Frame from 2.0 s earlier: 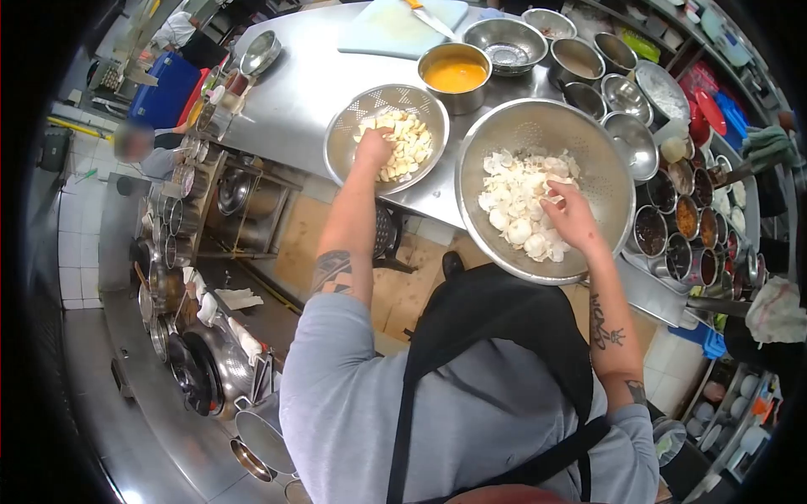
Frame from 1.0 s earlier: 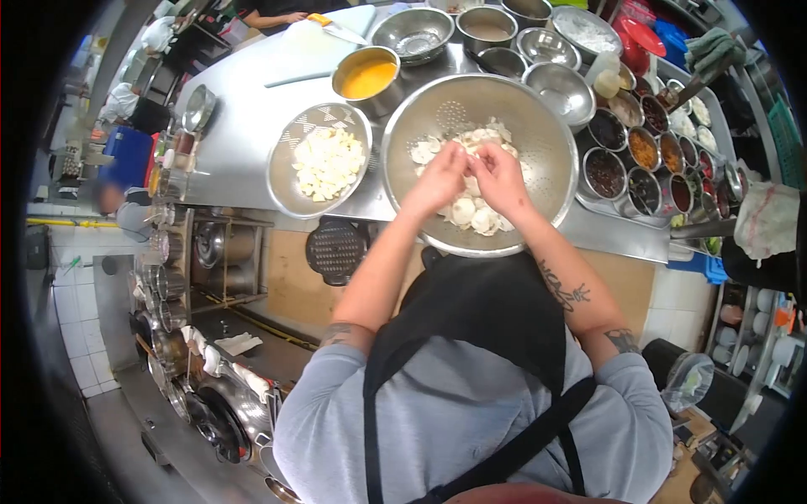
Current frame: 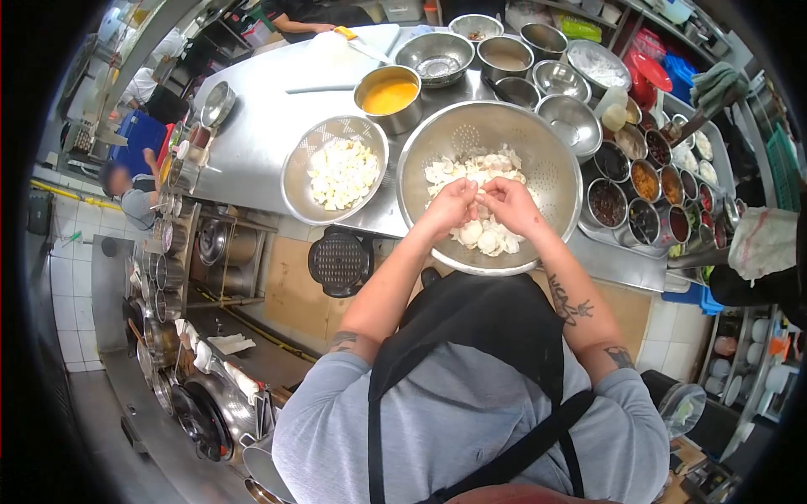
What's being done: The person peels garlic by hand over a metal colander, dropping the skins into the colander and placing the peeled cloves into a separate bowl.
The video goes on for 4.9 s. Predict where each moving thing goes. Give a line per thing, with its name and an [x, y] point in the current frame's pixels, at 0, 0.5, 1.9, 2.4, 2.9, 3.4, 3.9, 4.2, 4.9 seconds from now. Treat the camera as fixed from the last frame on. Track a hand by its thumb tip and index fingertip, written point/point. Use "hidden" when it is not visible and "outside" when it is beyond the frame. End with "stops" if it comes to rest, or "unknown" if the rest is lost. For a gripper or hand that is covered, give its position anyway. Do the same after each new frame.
garlic clove: hidden hidden [488, 186] [479, 190] [487, 189] [472, 193] [342, 153] hidden hidden
left hand: [476, 185]/[479, 196] [477, 185]/[477, 195] [401, 152]/[404, 150] [476, 179]/[479, 186] [486, 185]/[482, 193] [466, 173]/[490, 183] [351, 146]/[351, 141] [437, 156]/[437, 147] [475, 187]/[484, 159]
right hand: [479, 198]/[481, 196] [480, 199]/[476, 194] [478, 190]/[474, 180] [484, 201]/[480, 185] [486, 196]/[485, 191] [475, 201]/[475, 188] [501, 162]/[497, 153] [492, 174]/[490, 164] [486, 176]/[489, 170]

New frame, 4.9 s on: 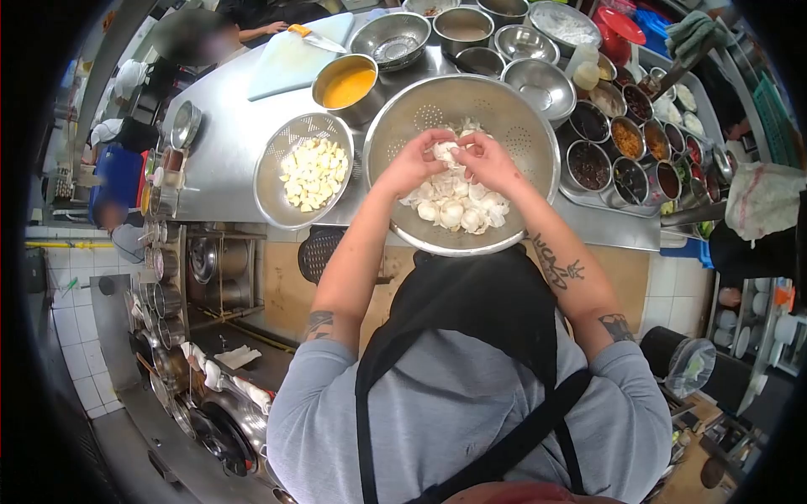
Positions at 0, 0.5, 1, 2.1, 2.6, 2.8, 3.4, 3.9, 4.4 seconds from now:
left hand: [444, 168]/[451, 137] [434, 153]/[430, 145] [445, 161]/[446, 162] [431, 147]/[447, 150] [446, 139]/[458, 142] [463, 157]/[461, 159] [448, 149]/[456, 153] [448, 145]/[456, 146] [440, 147]/[456, 146]
right hand: [454, 155]/[458, 147] [448, 164]/[451, 148] [453, 176]/[449, 167] [464, 156]/[473, 153] [460, 149]/[457, 146] [472, 154]/[472, 155] [459, 150]/[462, 147] [461, 147]/[466, 152] [463, 154]/[463, 150]

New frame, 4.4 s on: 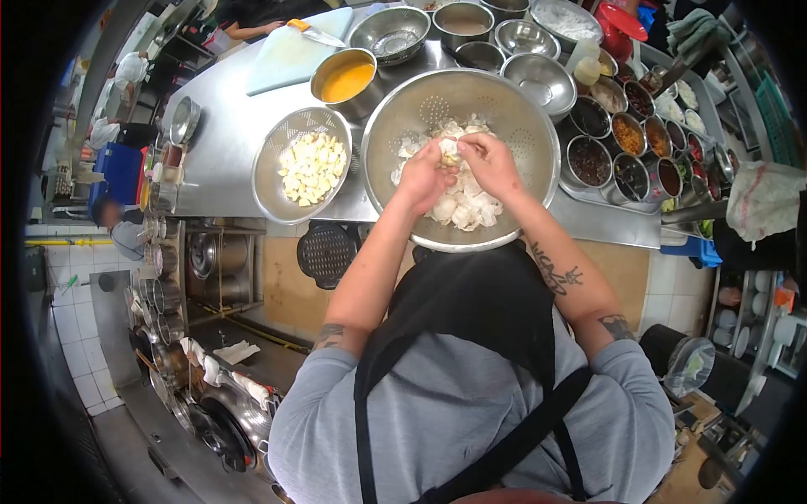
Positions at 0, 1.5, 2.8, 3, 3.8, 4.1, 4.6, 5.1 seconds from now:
white garlic bulb: [449, 151] [447, 153] [452, 164] [450, 164] [442, 161] [446, 156] [434, 162] [440, 161]
left hand: [439, 141]/[455, 140] [443, 157]/[448, 148] [445, 153]/[455, 156] [443, 145]/[454, 146] [434, 147]/[442, 155] [431, 142]/[435, 147] [423, 145]/[437, 148] [430, 155]/[446, 149]
right hand: [462, 148]/[461, 144] [464, 155]/[465, 148] [451, 150]/[458, 157] [455, 142]/[457, 152] [451, 145]/[454, 157] [442, 159]/[447, 159] [472, 158]/[468, 148] [452, 164]/[452, 160]

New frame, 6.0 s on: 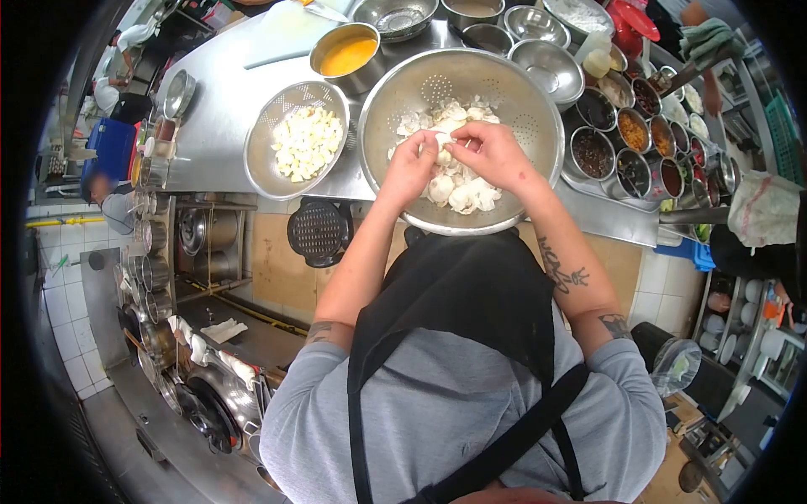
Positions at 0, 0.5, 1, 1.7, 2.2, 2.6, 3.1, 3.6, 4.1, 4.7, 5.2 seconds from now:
white garlic bulb: [443, 146] [437, 142] [437, 145] [432, 151] [438, 163] [447, 142] [450, 136] [447, 143] [443, 142] [449, 152] [457, 153]
left hand: [435, 136]/[445, 139] [420, 125]/[447, 140] [416, 122]/[444, 137] [424, 124]/[445, 148] [438, 129]/[449, 148] [435, 132]/[451, 133] [444, 134]/[454, 133] [435, 137]/[450, 134] [437, 135]/[449, 136] [444, 142]/[452, 150] [446, 141]/[457, 150]
right hand: [454, 147]/[456, 140] [452, 144]/[454, 144] [453, 147]/[456, 148] [454, 142]/[450, 138] [449, 158]/[453, 153] [444, 140]/[450, 139] [456, 128]/[461, 136] [458, 130]/[461, 136] [440, 150]/[442, 137] [453, 157]/[454, 154] [469, 144]/[453, 148]

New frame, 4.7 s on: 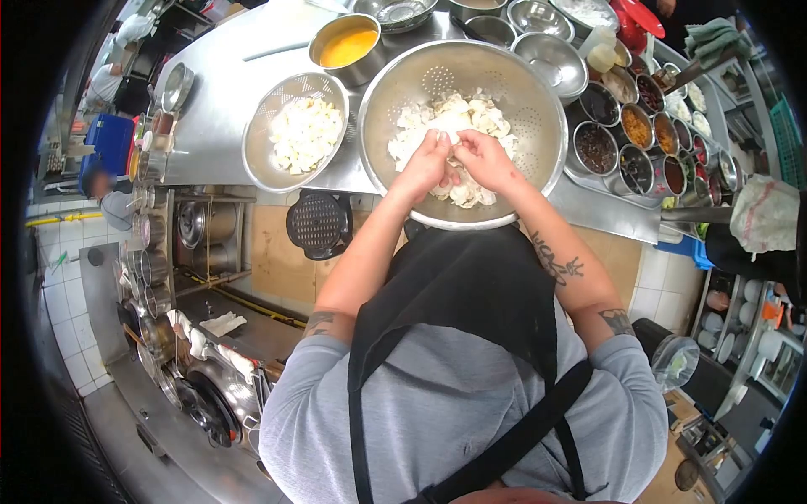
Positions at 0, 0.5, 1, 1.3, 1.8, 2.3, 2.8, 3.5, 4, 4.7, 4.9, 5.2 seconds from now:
white garlic bulb: [450, 145] [459, 146] [456, 136] [460, 134] [458, 142] [458, 145] [455, 138] [457, 141] [435, 140] [446, 133] [448, 131] [452, 128]
left hand: [445, 134]/[454, 143] [448, 133]/[458, 142] [458, 140]/[457, 138] [463, 143]/[460, 129] [463, 151]/[460, 141] [464, 153]/[460, 136] [461, 145]/[459, 132] [456, 150]/[458, 134] [432, 129]/[440, 128] [420, 130]/[432, 127] [421, 132]/[430, 131] [442, 123]/[451, 125]
right hand: [454, 150]/[455, 146] [471, 137]/[455, 140] [465, 129]/[462, 147] [468, 126]/[464, 145] [462, 125]/[465, 143] [459, 128]/[469, 151] [464, 125]/[457, 135] [464, 131]/[458, 141] [464, 109]/[454, 116] [360, 75]/[354, 88] [429, 65]/[413, 74] [465, 114]/[472, 119]

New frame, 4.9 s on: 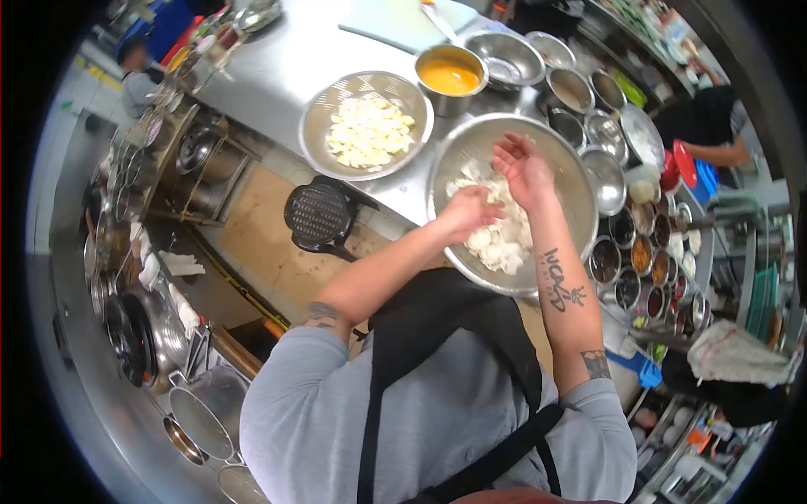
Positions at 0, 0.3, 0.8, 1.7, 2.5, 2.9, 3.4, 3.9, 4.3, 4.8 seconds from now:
left hand: [489, 191]/[495, 194] [510, 194]/[514, 198] [517, 193]/[520, 196] [520, 191]/[527, 203] [513, 189]/[520, 200] [520, 195]/[519, 205] [530, 205]/[531, 211] [507, 188]/[517, 193] [398, 118]/[402, 118] [389, 124]/[385, 118]
right hand: [523, 140]/[505, 139] [532, 195]/[532, 200] [528, 201]/[526, 203] [523, 210]/[527, 198] [532, 203]/[530, 201] [530, 204]/[529, 204] [531, 203]/[534, 211] [521, 195]/[519, 189] [535, 197]/[530, 211] [545, 204]/[546, 193]

